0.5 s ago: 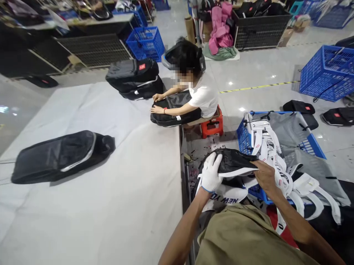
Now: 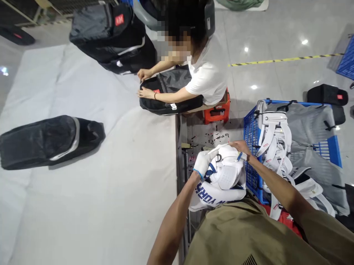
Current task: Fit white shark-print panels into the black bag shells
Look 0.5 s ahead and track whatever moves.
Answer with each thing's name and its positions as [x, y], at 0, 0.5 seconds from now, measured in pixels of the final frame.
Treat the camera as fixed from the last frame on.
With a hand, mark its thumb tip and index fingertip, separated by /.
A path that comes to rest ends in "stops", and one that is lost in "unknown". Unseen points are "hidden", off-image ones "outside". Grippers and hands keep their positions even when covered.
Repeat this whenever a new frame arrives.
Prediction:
black-lined bag with white NEW YORK shark-print panel: [220, 177] [219, 196]
left hand: [218, 151]/[212, 158] [212, 172]/[209, 176]
right hand: [228, 143]/[237, 150] [237, 148]/[234, 157]

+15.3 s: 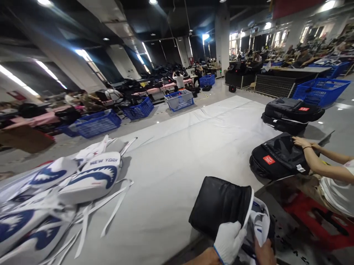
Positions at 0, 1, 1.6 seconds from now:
black-lined bag with white NEW YORK shark-print panel: [232, 213] [221, 259] outside
left hand: [246, 232]/[238, 239] outside [218, 257]/[228, 243]

